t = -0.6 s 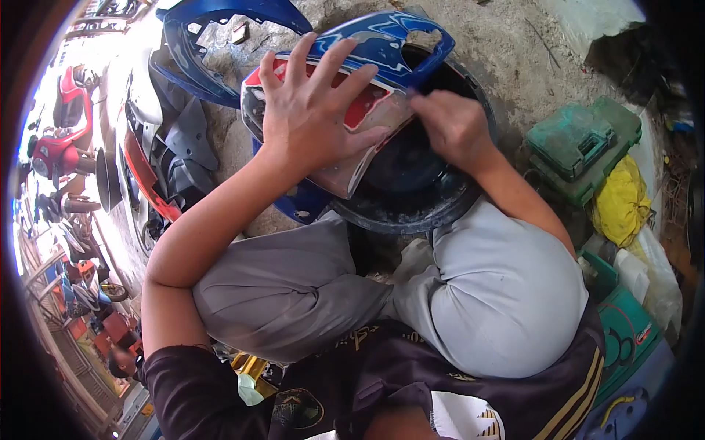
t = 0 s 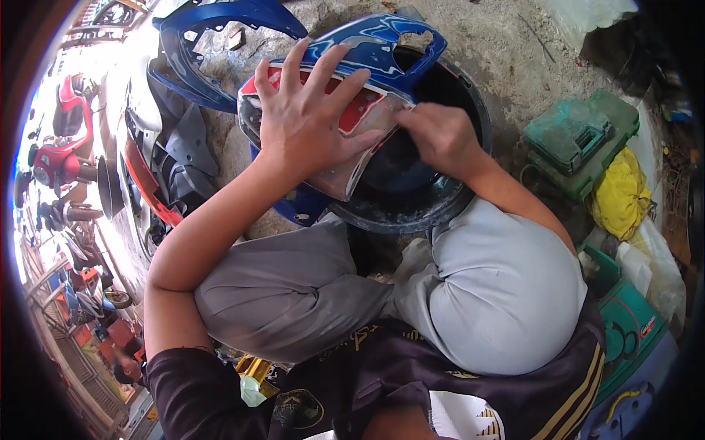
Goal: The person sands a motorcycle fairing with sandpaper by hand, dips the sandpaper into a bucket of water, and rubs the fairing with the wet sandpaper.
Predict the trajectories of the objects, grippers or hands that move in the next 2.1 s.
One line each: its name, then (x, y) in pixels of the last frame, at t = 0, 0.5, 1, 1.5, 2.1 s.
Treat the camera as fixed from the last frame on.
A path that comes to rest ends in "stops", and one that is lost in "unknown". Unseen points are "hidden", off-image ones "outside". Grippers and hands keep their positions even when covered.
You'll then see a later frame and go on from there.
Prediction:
small piece of sandpaper: (400, 112) (406, 104) (414, 93) (410, 102) (410, 98)

